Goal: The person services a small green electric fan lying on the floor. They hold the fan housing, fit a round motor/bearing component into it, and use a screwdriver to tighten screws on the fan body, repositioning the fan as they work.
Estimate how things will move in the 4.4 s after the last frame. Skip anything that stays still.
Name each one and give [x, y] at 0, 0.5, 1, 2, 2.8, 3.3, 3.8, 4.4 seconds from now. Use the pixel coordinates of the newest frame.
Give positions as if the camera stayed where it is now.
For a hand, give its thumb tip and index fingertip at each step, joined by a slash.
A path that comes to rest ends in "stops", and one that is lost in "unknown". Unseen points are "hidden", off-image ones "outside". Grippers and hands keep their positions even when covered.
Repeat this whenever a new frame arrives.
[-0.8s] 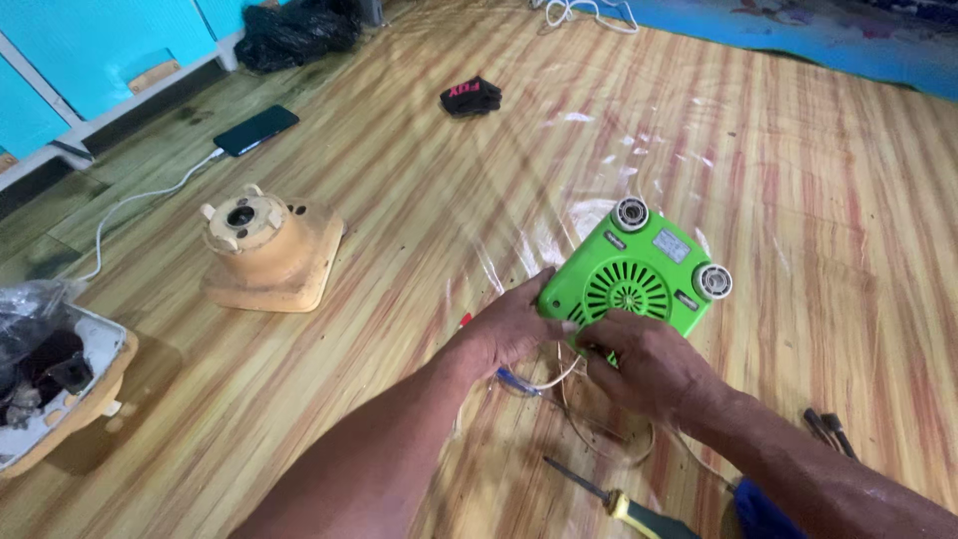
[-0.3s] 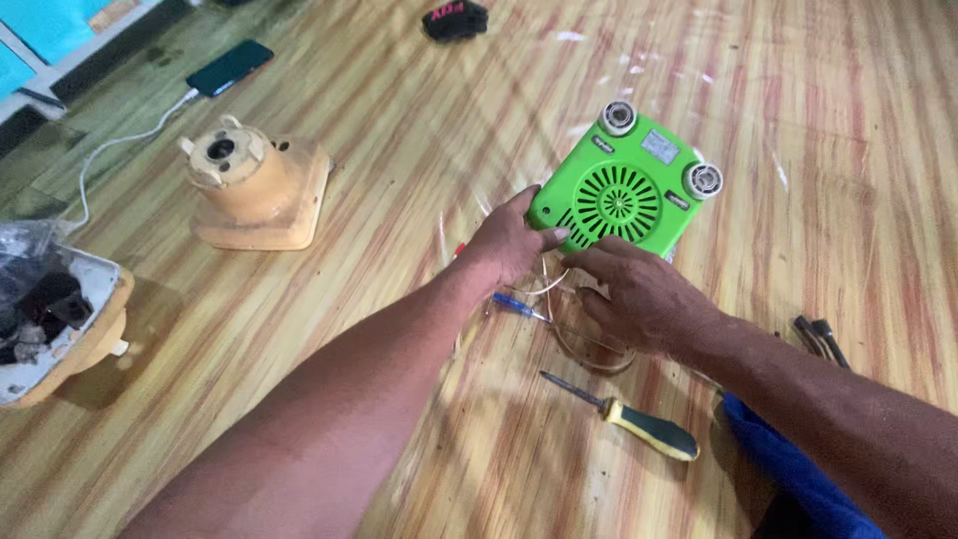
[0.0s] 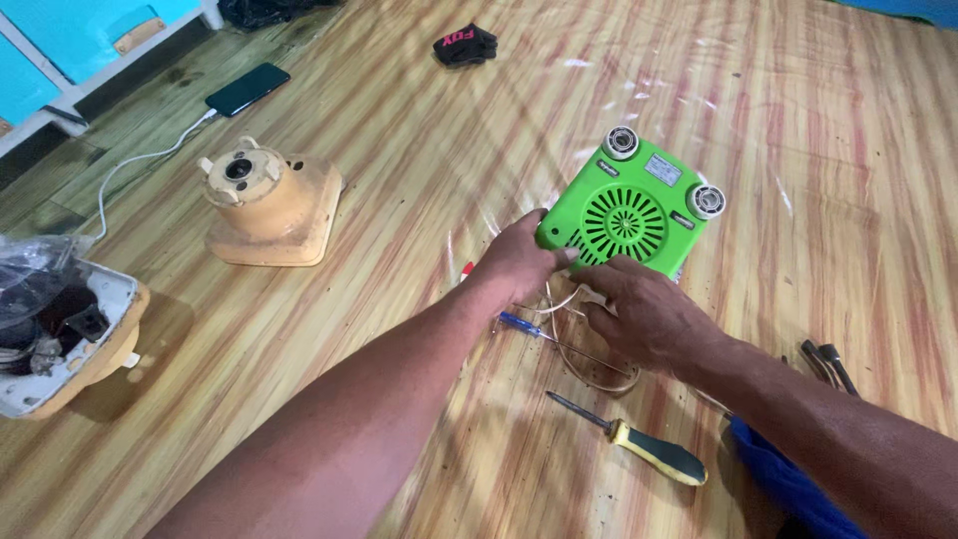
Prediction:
green fan housing: [626, 219] [626, 219] [624, 224] [624, 224] [624, 224] [625, 230] [617, 229] [607, 235]
green and yellow screwdriver: [635, 440] [635, 440] [621, 432] [640, 324] [675, 159] [673, 147] [669, 151] [614, 165]
left hand: [577, 253]/[559, 224] [574, 275]/[550, 225] [588, 420]/[582, 382] [597, 316]/[581, 301] [535, 237]/[526, 216] [576, 249]/[557, 220] [564, 240]/[535, 206] [570, 241]/[547, 216]
right hand: [591, 311]/[572, 274] [599, 334]/[584, 305] [600, 442]/[600, 402] [637, 341]/[636, 303] [677, 161]/[712, 102] [671, 150]/[704, 81] [663, 162]/[697, 88] [606, 180]/[629, 111]

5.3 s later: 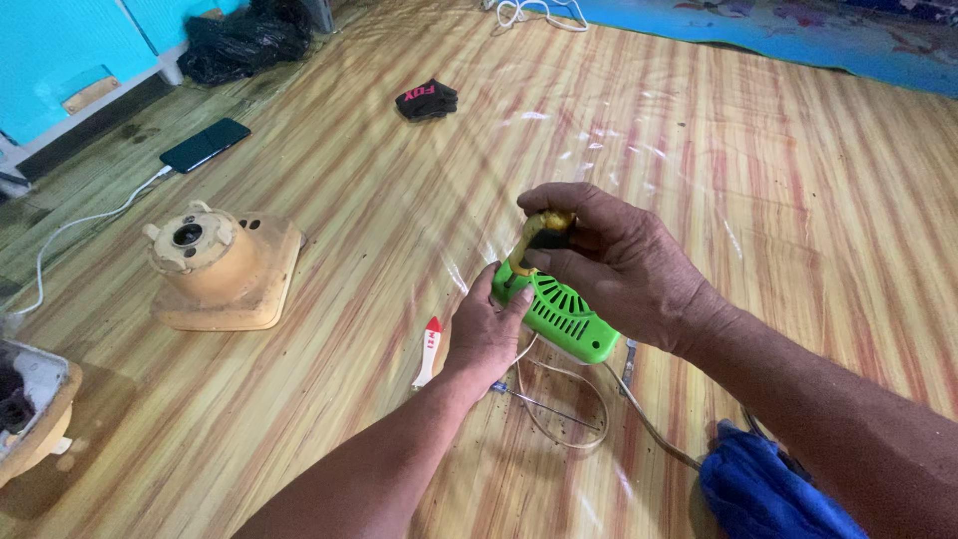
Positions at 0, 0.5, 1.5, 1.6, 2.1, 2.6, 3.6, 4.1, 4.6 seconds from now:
green fan housing: [560, 302] [569, 283] [567, 282] [565, 285] [559, 292] [555, 293] [559, 292] [559, 296] [554, 304]
green and yellow screwdriver: [534, 240] [555, 226] [551, 230] [539, 233] [537, 224] [524, 228] [511, 232] [497, 224] [496, 233]
left hand: [529, 289]/[504, 264] [528, 292]/[502, 263] [530, 291]/[504, 265] [530, 292]/[502, 265] [531, 289]/[505, 262] [531, 289]/[503, 262] [516, 271]/[512, 262] [501, 270]/[500, 268] [506, 273]/[497, 280]
right hand: [541, 260]/[524, 206] [567, 234]/[569, 176] [559, 242]/[551, 182] [549, 246]/[531, 182] [528, 237]/[534, 154] [527, 230]/[522, 145] [509, 207]/[511, 174] [485, 198]/[475, 155] [491, 224]/[480, 178]

